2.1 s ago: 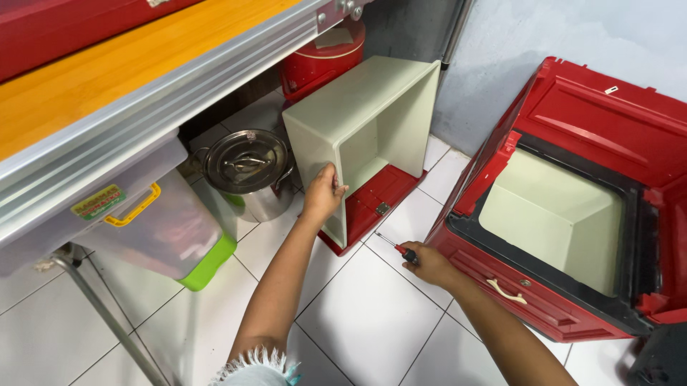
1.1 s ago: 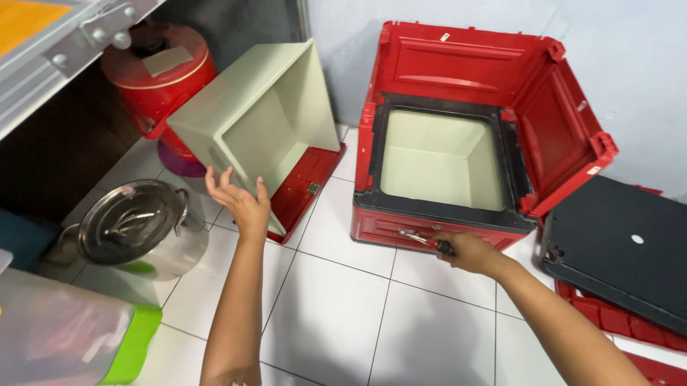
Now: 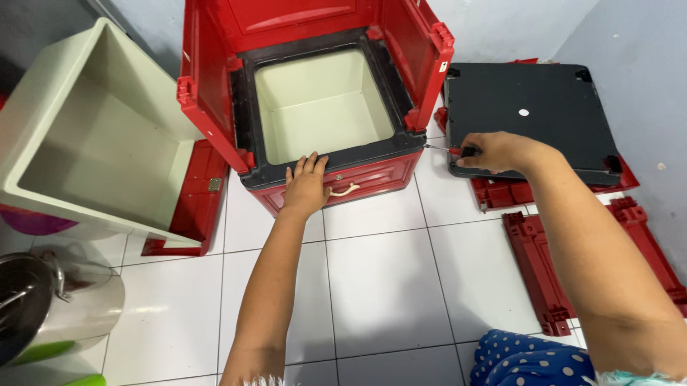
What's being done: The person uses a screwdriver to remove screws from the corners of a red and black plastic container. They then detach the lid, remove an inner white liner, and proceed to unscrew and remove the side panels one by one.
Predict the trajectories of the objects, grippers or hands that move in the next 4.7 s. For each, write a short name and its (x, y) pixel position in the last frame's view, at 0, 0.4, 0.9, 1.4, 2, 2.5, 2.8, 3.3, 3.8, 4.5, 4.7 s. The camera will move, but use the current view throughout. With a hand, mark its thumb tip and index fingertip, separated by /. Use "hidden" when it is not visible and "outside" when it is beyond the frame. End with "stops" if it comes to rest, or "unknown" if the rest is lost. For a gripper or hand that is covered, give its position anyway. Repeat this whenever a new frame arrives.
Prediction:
red and black screwdriver: (456, 151) (452, 149) (448, 152) (450, 155) (458, 146) (472, 138) (484, 112) (538, 89) (510, 104) (486, 116) (461, 147)
left hand: (328, 191)/(325, 157) (353, 185)/(344, 147) (384, 180)/(374, 144) (385, 186)/(376, 153) (388, 189)/(381, 158) (391, 187)/(385, 156) stops
right hand: (459, 168)/(466, 158) (452, 161)/(454, 150) (443, 161)/(452, 158) (448, 160)/(456, 159) (457, 148)/(464, 139) (466, 151)/(477, 149) (492, 130)/(461, 113) (535, 111)/(514, 77) outside (479, 115)/(478, 108) (458, 148)/(458, 144)

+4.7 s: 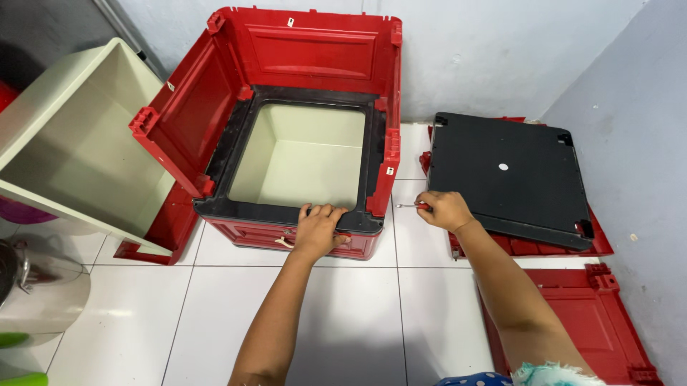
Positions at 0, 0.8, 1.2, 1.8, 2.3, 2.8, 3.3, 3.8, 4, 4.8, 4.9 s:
red and black screwdriver: (423, 206) (415, 215) (412, 213) (405, 207) (401, 220) (404, 211) (402, 208) (404, 211) (402, 212) (397, 205) (397, 207)
left hand: (347, 244)/(345, 211) (348, 245)/(346, 211) (358, 242)/(349, 205) (361, 243)/(349, 207) (364, 242)/(352, 207) (365, 243)/(355, 196) (364, 239)/(371, 195) (365, 241)/(373, 199) (364, 243)/(374, 200) (362, 235)/(369, 193) (360, 236)/(368, 193)
right hand: (420, 206)/(420, 202) (418, 230)/(410, 212) (414, 222)/(401, 209) (407, 214)/(400, 207) (395, 218)/(400, 226) (396, 211)/(408, 214) (394, 211)/(398, 206) (397, 212)/(400, 206) (397, 213)/(400, 207) (392, 207)/(396, 204) (388, 209)/(389, 202)

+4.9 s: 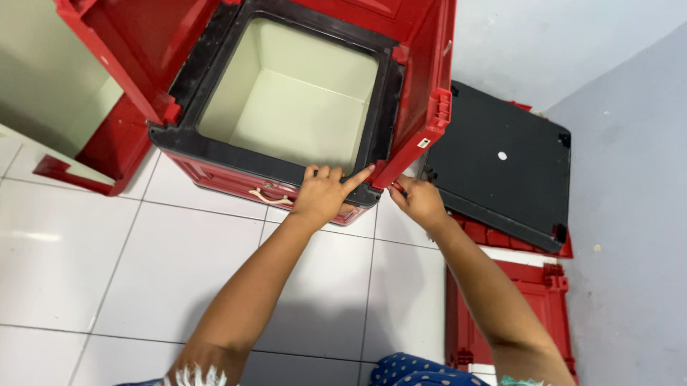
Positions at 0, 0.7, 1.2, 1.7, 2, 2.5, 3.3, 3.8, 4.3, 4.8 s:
red and black screwdriver: (398, 188) (398, 191) (395, 189) (391, 185) (399, 199) (410, 201) (424, 191) (436, 174) (463, 161) (472, 136)
red and black plastic cabinet: (292, 91) (292, 91) (292, 91) (292, 91) (292, 91) (292, 91) (292, 91) (303, 103) (336, 88) (338, 88)
left hand: (352, 210)/(372, 166) (353, 212)/(375, 165) (349, 211)/(370, 165) (342, 211)/(367, 162) (356, 220)/(372, 177) (360, 221)/(382, 177) (363, 205)/(368, 155) (376, 203)/(345, 166) (288, 205)/(287, 184) (311, 222)/(290, 182)
right hand: (389, 188)/(391, 180) (387, 188)/(393, 190) (383, 187)/(388, 188) (379, 183)/(381, 186) (386, 198)/(389, 193) (398, 197)/(400, 196) (418, 194)/(422, 189) (426, 182)/(435, 180) (446, 167)/(453, 159) (453, 149)/(469, 112)

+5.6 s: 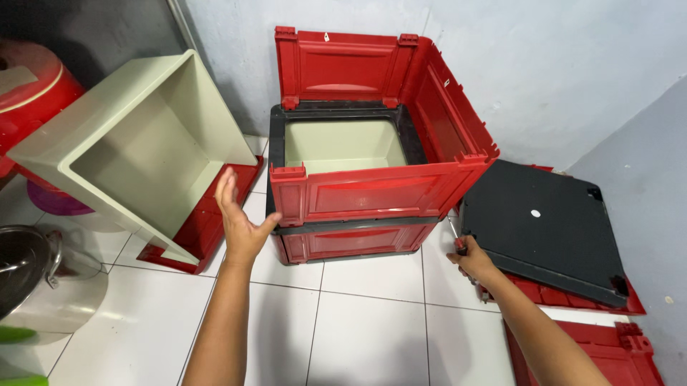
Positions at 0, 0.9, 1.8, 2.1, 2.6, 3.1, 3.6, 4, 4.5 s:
red and black screwdriver: (459, 243) (381, 245) (389, 226) (430, 258) (452, 247) (459, 256) (453, 264) (452, 267) (452, 271)
red and black plastic cabinet: (365, 155) (345, 163) (353, 160) (366, 163) (431, 178) (450, 180) (442, 180) (440, 178) (452, 176)
left hand: (285, 213)/(230, 173) (305, 189)/(293, 184) (307, 179)/(297, 179) (300, 185)/(268, 165) (459, 178)/(452, 151) (448, 191)/(428, 180) (444, 190)/(423, 181) (446, 190)/(425, 181) (450, 192)/(428, 183)
right hand: (449, 256)/(455, 246) (382, 249)/(379, 248) (393, 238)/(389, 220) (432, 269)/(433, 257) (449, 255)/(449, 246) (457, 260)/(449, 255) (457, 254)/(442, 253) stops

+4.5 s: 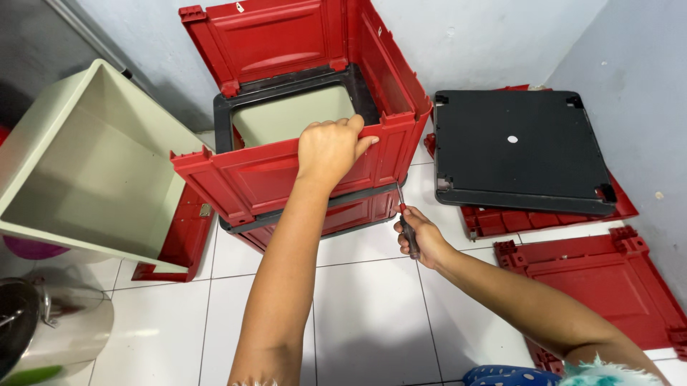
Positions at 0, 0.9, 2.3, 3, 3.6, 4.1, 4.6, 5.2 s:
red and black screwdriver: (407, 223) (404, 217) (416, 208) (414, 188) (413, 179) (411, 200) (391, 204) (399, 206)
red and black plastic cabinet: (304, 129) (310, 121) (298, 128) (294, 135) (295, 132) (293, 132) (280, 156) (283, 157)
left hand: (374, 141)/(348, 138) (378, 141)/(351, 139) (373, 130)/(351, 134) (373, 132)/(351, 135) (372, 132)/(351, 134) (365, 137)/(345, 131) (353, 143)/(330, 132) (355, 141)/(334, 129)
right hand: (408, 209)/(395, 210) (406, 204)/(395, 203) (411, 189)/(399, 188) (411, 170)/(396, 169) (411, 163)/(398, 159) (412, 213)/(406, 193) (397, 217)/(387, 197) (399, 217)/(400, 201)

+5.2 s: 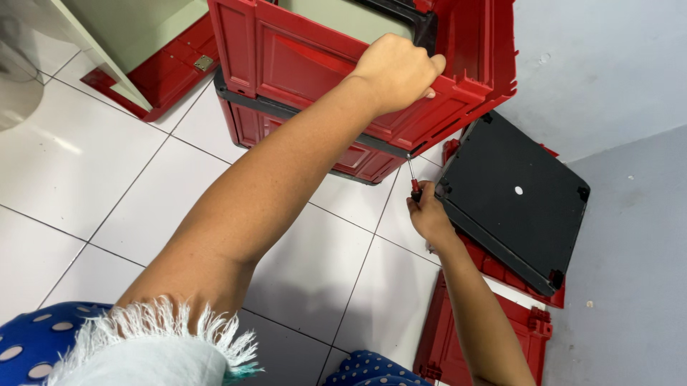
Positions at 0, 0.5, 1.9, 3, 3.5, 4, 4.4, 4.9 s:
red and black plastic cabinet: (349, 64) (364, 53) (377, 46) (382, 48) (381, 50) stops
left hand: (429, 95)/(417, 69) (434, 93)/(421, 71) (433, 95)/(417, 80) (487, 112)/(488, 83) (491, 114)/(495, 92) (483, 113)/(480, 106) (486, 120)/(477, 107) (487, 119)/(474, 105)
right hand: (409, 197)/(419, 184) (393, 189)/(393, 195) (399, 186)/(398, 194) (423, 197)/(429, 186) (417, 193)/(428, 174) (416, 199)/(417, 183) (416, 195)/(422, 183) (422, 194)/(426, 179)

